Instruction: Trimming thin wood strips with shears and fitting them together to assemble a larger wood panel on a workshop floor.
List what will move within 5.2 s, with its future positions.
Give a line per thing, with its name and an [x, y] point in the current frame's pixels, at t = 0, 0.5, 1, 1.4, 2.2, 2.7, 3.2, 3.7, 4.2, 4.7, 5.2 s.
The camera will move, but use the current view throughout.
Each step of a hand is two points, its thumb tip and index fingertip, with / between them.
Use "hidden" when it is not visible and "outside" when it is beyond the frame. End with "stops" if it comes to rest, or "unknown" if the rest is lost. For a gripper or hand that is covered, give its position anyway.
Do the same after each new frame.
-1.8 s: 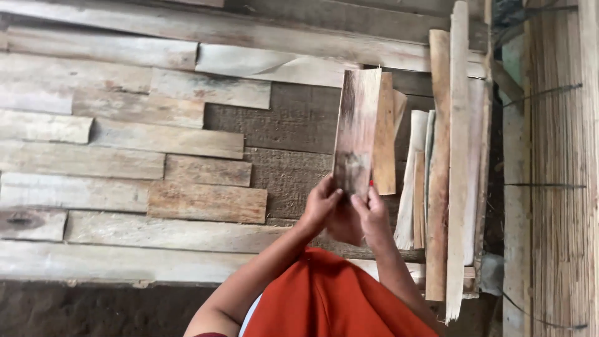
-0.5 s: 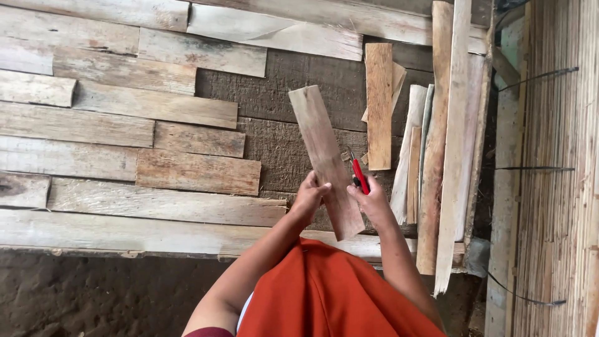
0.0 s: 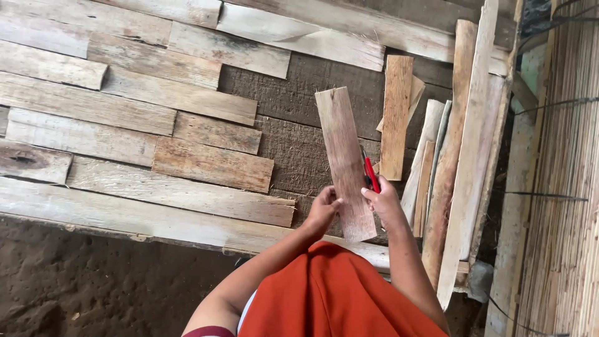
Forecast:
pale pinkish wood strip: [345, 165] [339, 161] [338, 151] [343, 130] [304, 106] [298, 95] [312, 83] [325, 149] [343, 147] stops
red utility knife: [371, 174] [362, 168] [367, 159] [377, 151] [384, 117] [375, 93] [369, 157] [411, 146] [375, 166] [377, 144] [355, 88]
left hand: [342, 200]/[341, 188] [328, 184]/[323, 160] [326, 171]/[326, 154] [331, 158]/[329, 141] [308, 127]/[303, 120] [291, 114]/[290, 105] [321, 120]/[308, 100] [313, 144]/[316, 145] [322, 158]/[335, 129] [349, 168]/[346, 133] [350, 165]/[344, 129]
right hand: [362, 191]/[366, 180] [353, 183]/[359, 174] [357, 171]/[361, 170] [363, 160]/[366, 154] [366, 124]/[377, 108] [358, 103]/[366, 84] [355, 162]/[359, 160] [401, 148]/[411, 144] [357, 179]/[360, 170] [368, 139]/[371, 142] [348, 97]/[359, 78]

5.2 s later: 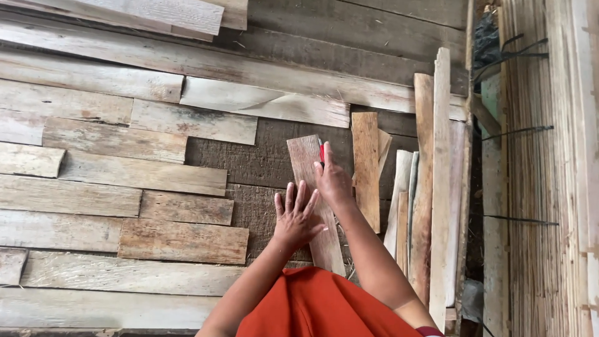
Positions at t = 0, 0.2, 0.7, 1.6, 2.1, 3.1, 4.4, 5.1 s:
pale pinkish wood strip: [316, 208] [316, 206] [316, 204] [315, 202] [315, 202] [316, 204] [322, 192] [324, 190]
red utility knife: [322, 155] [319, 152] [319, 154] [318, 154] [317, 154] [365, 178] [306, 213] [305, 212]
orange-brown wood strip: [366, 172] [366, 172] [366, 172] [366, 172] [366, 172] [366, 172] [311, 184] [311, 183]
left hand: [325, 228]/[316, 191] [325, 228]/[317, 190] [322, 230]/[314, 189] [322, 230]/[314, 189] [321, 229]/[314, 188] [323, 230]/[314, 190] [296, 193]/[298, 171] [302, 191]/[304, 166]
right hand: [316, 165]/[325, 145] [313, 162]/[322, 140] [312, 163]/[318, 138] [312, 162]/[316, 137] [311, 164]/[314, 139] [358, 186]/[369, 183] [306, 223]/[319, 218] [307, 221]/[320, 215]

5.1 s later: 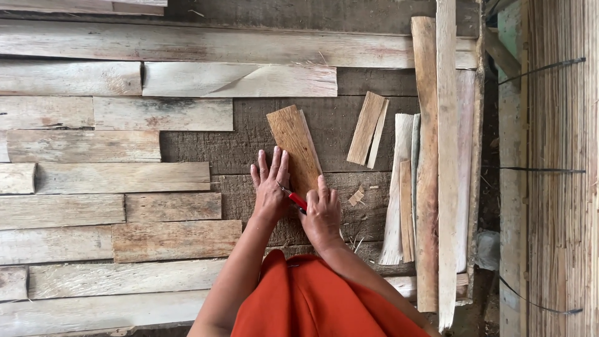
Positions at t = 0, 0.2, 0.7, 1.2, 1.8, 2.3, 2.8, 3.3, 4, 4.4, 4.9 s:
pale pinkish wood strip: [314, 174] [314, 175] [315, 185] [314, 186] [312, 188] [309, 184] [307, 183] [308, 185] [305, 186] [305, 187] [309, 188]
red utility knife: [296, 199] [296, 200] [349, 189] [343, 200] [317, 142] [302, 127] [302, 125] [309, 153] [325, 195] [329, 202] [332, 206]
left hand: [290, 178]/[288, 151] [291, 177]/[286, 152] [305, 183]/[297, 155] [309, 190]/[296, 155] [308, 192]/[294, 148] [307, 189]/[294, 144] [306, 188]/[294, 146] [303, 187]/[294, 144] [293, 186]/[294, 140] [305, 191]/[297, 146] [317, 204]/[308, 173]
right hand: [300, 208]/[312, 201] [298, 208]/[312, 201] [329, 199]/[334, 196] [329, 213]/[333, 210] [310, 151]/[318, 132] [297, 139]/[302, 114] [297, 143]/[301, 122] [308, 172]/[311, 150] [328, 220]/[330, 201] [326, 220]/[332, 198] [331, 220]/[336, 197]

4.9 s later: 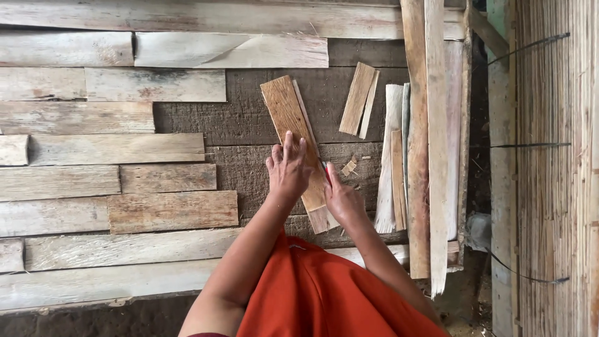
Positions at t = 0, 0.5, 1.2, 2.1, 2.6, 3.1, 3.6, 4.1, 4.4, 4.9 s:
red utility knife: [327, 174] [326, 176] [316, 142] [314, 138] [313, 141] [318, 156] [324, 178] [327, 182] stops
left hand: [312, 172]/[302, 142] [304, 170]/[299, 133] [304, 168]/[294, 126] [304, 166]/[295, 124] [304, 166]/[295, 126] [304, 166]/[294, 125] [303, 166]/[294, 125] [307, 168]/[294, 129] [310, 172]/[301, 139] [315, 182]/[303, 142]
right hand: [325, 187]/[330, 166] [324, 191]/[327, 166] [312, 152]/[316, 128] [309, 149]/[316, 126] [308, 150]/[315, 129] [313, 172]/[320, 152] [320, 190]/[326, 169] [321, 194]/[330, 174] [322, 193]/[329, 172] [324, 198]/[328, 176]

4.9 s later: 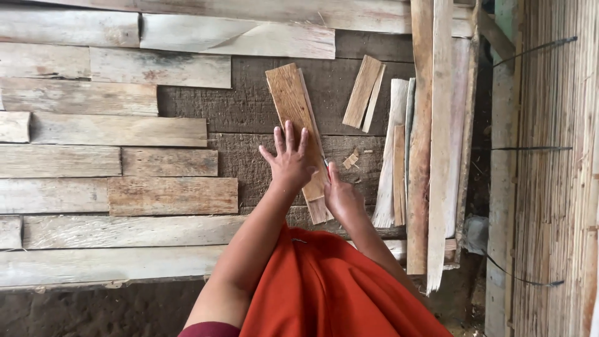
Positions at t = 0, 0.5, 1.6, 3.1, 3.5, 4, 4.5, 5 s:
red utility knife: [328, 172] [340, 187] [326, 212] [325, 219] [327, 218] [336, 176] [329, 165] [329, 165]
orange-brown wood strip: [297, 133] [300, 135] [310, 164] stops
left hand: [315, 172]/[305, 131] [317, 173]/[307, 132] [314, 173]/[300, 144] [314, 179]/[303, 146] [314, 180]/[304, 146] [319, 194]/[313, 155] [325, 204]/[315, 156] [326, 207]/[317, 156]
right hand: [323, 188]/[328, 167] [326, 198]/[336, 196] [314, 226]/[336, 210] [311, 232]/[335, 211] [314, 231]/[337, 212] [330, 184]/[335, 178] [328, 177]/[331, 157] [327, 177]/[328, 155]

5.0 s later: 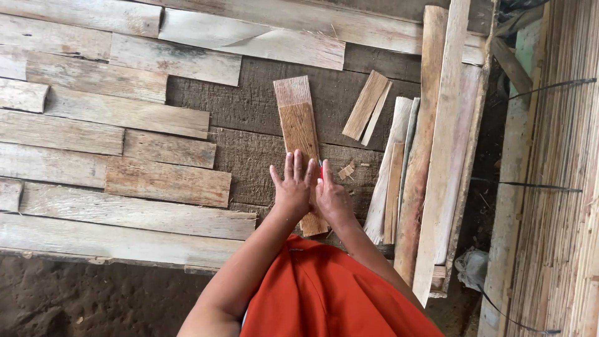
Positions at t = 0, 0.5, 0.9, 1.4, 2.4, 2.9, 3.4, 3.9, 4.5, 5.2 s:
red utility knife: [322, 172] [321, 173] [321, 176] [319, 158] [324, 183] [325, 186] [324, 184] [322, 179] [322, 183] [322, 215]
right hand: [318, 184]/[323, 162] [317, 185]/[321, 168] [318, 187]/[324, 168] [315, 170]/[319, 149] [323, 200]/[327, 182] [323, 203]/[325, 196] [325, 194]/[327, 187] [318, 188]/[323, 180] [321, 196]/[326, 187] [302, 227]/[325, 214]

